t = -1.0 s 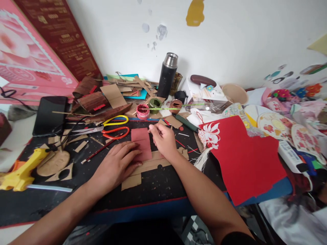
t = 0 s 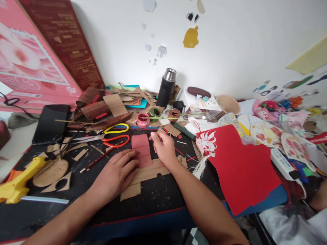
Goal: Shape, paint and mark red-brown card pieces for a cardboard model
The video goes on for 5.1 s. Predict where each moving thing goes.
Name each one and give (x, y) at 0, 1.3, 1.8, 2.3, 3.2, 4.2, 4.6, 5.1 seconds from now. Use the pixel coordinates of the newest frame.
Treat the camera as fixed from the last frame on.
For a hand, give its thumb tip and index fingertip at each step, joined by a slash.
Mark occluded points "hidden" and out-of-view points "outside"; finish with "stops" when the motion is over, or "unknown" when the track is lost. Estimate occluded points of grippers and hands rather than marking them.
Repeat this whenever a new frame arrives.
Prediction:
red-brown painted card piece: (142, 150) (142, 150) (142, 150) (142, 150) (142, 150) (142, 153) (140, 153) (146, 141)
red pencil: (98, 160) (98, 160) (98, 160) (125, 155) (172, 145) (174, 144) (175, 143) (183, 141)
left hand: (136, 167)/(140, 164) (122, 160)/(128, 157) (99, 159)/(94, 163) unknown
right hand: (151, 132)/(150, 140) (151, 131)/(152, 140) (150, 132)/(150, 141) (147, 138)/(147, 142) (158, 130)/(153, 135) (156, 130)/(155, 141) (157, 129)/(152, 139) (163, 126)/(162, 137)

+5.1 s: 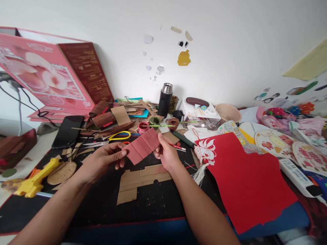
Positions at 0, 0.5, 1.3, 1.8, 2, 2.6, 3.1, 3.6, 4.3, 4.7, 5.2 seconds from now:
red-brown painted card piece: (143, 146) (139, 146) (126, 138) (130, 143) (132, 145) (131, 149) (145, 140) (145, 141) (141, 144) (137, 149) (138, 149)
red pencil: (176, 146) (170, 145) (158, 153) (158, 155) (157, 156) (151, 162) (163, 151) (163, 151) (158, 153) (152, 159) (150, 159)
dark brown cardboard boat hull: (116, 129) (116, 129) (116, 129) (116, 129) (116, 129) (116, 129) (116, 128) (117, 128) (137, 160) stops
left hand: (129, 152)/(127, 152) (130, 147)/(129, 147) (114, 142)/(111, 143) (122, 150)/(118, 147) (123, 152)/(120, 150) (123, 153)/(118, 151) (113, 132)/(109, 131) (111, 132)/(109, 133) (124, 162)/(129, 161) (126, 162)/(132, 161) (126, 159)/(131, 160)
right hand: (158, 132)/(159, 143) (149, 139)/(150, 151) (145, 143)/(144, 144) (145, 144)/(146, 143) (145, 145)/(147, 140) (142, 149)/(140, 144) (151, 139)/(151, 145) (150, 140)/(150, 145) (145, 142)/(147, 149) (142, 147)/(144, 152) (144, 147)/(145, 151)

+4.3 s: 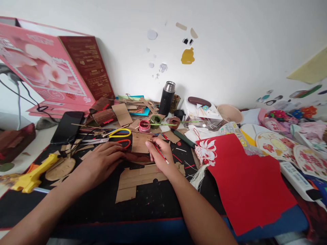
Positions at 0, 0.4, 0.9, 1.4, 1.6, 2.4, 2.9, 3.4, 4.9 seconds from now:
red-brown painted card piece: (142, 142) (137, 147) (138, 147) (139, 148) (140, 148) (138, 148) (138, 150) (139, 148) (137, 151)
red pencil: (160, 152) (155, 158) (154, 159) (152, 160) (153, 160) (151, 163) (150, 164) (150, 162) (157, 152)
dark brown cardboard boat hull: (137, 158) (137, 158) (138, 158) (138, 158) (138, 158) (134, 156) (137, 159) (137, 157) (142, 163)
left hand: (124, 160)/(129, 159) (126, 160)/(132, 159) (126, 157)/(131, 158) (126, 158)/(130, 157) (126, 157)/(130, 157) (121, 141)/(122, 136) (131, 148)/(137, 144) (133, 147)/(140, 142) (134, 155)/(136, 147)
right hand: (146, 141)/(147, 147) (142, 145)/(145, 151) (144, 146)/(145, 149) (145, 148)/(147, 150) (145, 149)/(147, 149) (146, 150)/(145, 149) (148, 152)/(145, 150) (149, 151)/(146, 148) (146, 144)/(147, 141)

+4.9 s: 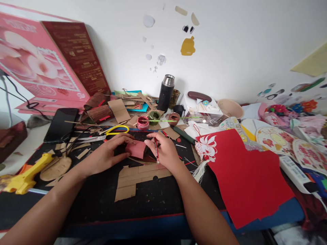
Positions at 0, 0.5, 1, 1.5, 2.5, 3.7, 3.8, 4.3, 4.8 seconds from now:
red pencil: (156, 149) (159, 151) (159, 151) (158, 152) (154, 159) (154, 156) stops
left hand: (132, 153)/(135, 145) (131, 152)/(133, 145) (132, 156)/(135, 144) (130, 158)/(134, 147) (130, 155)/(133, 144) (129, 151)/(129, 131) (129, 151)/(129, 131) (128, 152)/(130, 146) (130, 153)/(133, 149)
right hand: (145, 141)/(146, 138) (145, 142)/(143, 146) (142, 145)/(146, 153) (143, 149)/(142, 153) (146, 150)/(143, 151) (148, 148)/(145, 146) stops

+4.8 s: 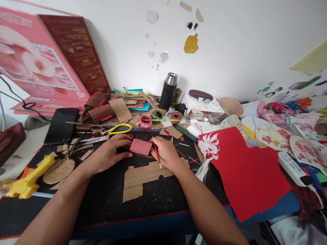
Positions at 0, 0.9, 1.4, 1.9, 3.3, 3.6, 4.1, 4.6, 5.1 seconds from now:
red-brown painted card piece: (141, 147) (123, 142) (78, 136) (118, 147) (133, 132) (132, 132) (135, 134) (138, 135) (139, 137)
red pencil: (157, 155) (172, 147) (162, 153) (166, 152) (172, 147) (179, 150) (168, 156) (160, 157) (160, 158)
dark brown cardboard boat hull: (141, 154) (131, 156) (55, 161) (119, 166) (140, 139) (139, 139) (140, 141) (146, 141) (144, 143)
left hand: (135, 153)/(137, 148) (121, 149)/(121, 146) (102, 136)/(109, 134) (121, 146)/(121, 145) (130, 140)/(128, 141) (130, 140)/(129, 141) (133, 142)/(133, 141) (136, 143)/(135, 145) (138, 145)/(137, 147)
right hand: (151, 148)/(148, 146) (151, 136)/(150, 143) (142, 148)/(140, 154) (145, 142)/(143, 148) (157, 132)/(155, 139) (161, 133)/(152, 143) (147, 145)/(146, 146) (145, 149)/(138, 150) (143, 148)/(140, 150)

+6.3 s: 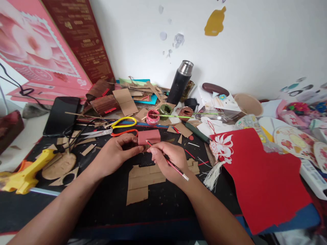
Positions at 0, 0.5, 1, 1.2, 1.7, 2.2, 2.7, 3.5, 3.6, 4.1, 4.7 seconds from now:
left hand: (146, 147)/(141, 150) (145, 145)/(142, 148) (145, 146)/(142, 147) (145, 146)/(143, 147) (145, 146)/(143, 147) (144, 146)/(141, 146) (145, 144)/(142, 144) (144, 144)/(142, 141) stops
right hand: (151, 149)/(146, 153) (152, 150)/(147, 156) (150, 151)/(147, 156) (149, 151)/(146, 156) (149, 151)/(146, 156) (150, 149)/(148, 155) (152, 148)/(149, 155) (155, 145)/(153, 154) stops

